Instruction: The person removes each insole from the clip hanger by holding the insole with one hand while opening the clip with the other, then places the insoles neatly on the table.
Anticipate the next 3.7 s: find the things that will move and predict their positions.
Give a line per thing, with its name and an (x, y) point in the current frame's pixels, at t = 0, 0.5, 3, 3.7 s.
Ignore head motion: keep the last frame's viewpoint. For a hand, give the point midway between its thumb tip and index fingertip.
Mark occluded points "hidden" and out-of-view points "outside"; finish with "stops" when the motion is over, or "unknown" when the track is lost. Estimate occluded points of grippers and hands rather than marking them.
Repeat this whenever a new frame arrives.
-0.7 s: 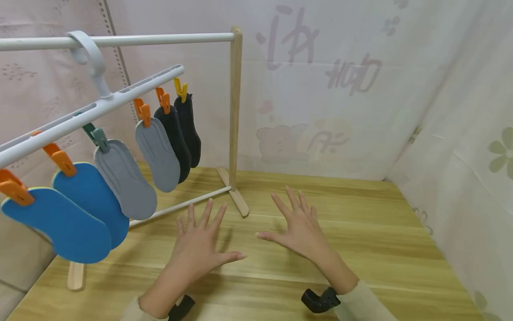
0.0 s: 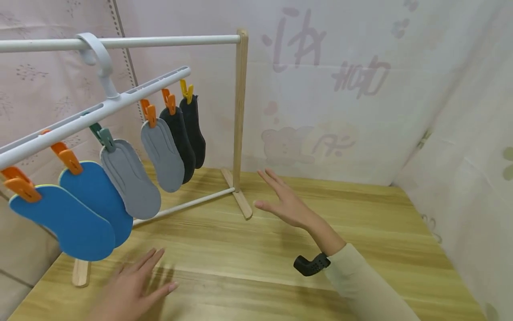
left hand: (180, 265) (65, 255) unknown
right hand: (265, 185) (260, 163) (252, 158) unknown

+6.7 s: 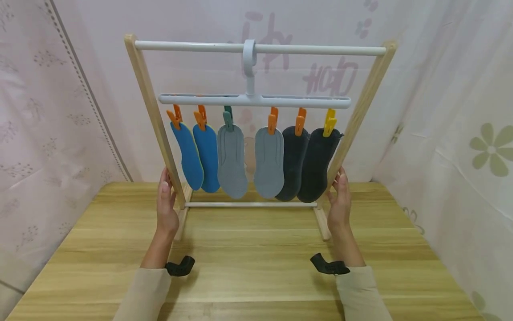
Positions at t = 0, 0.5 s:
wooden drying rack with white rails: (256, 130) (246, 127)
white clip hanger: (251, 100) (239, 98)

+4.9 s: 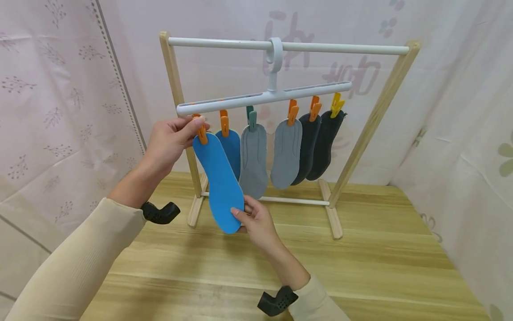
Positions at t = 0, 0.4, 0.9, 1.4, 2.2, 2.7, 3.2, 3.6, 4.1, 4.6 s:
blue insole: (220, 183) (219, 187) (212, 202) (207, 214) (208, 224) stops
right hand: (241, 203) (239, 206) (229, 218) (221, 227) (220, 234) stops

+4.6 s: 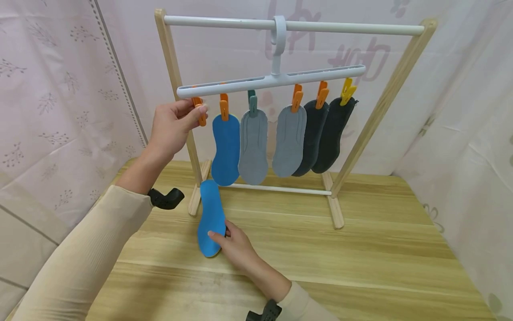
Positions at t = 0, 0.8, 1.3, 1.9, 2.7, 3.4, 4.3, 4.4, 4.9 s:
blue insole: (225, 150) (225, 150) (225, 150) (225, 150) (225, 150) (225, 150) (225, 156) (225, 157) (224, 163)
right hand: (225, 224) (225, 221) (230, 201) (231, 180) (240, 167) (251, 163) (239, 181) (239, 183) (236, 189)

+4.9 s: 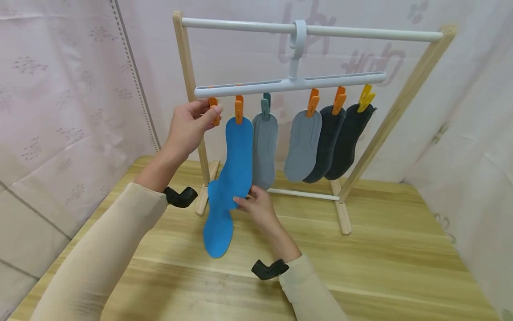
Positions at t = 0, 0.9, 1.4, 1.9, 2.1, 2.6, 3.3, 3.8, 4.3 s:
left hand: (227, 104) (226, 100) (235, 131) (241, 122) (241, 125) (249, 123) (248, 97) (248, 94) unknown

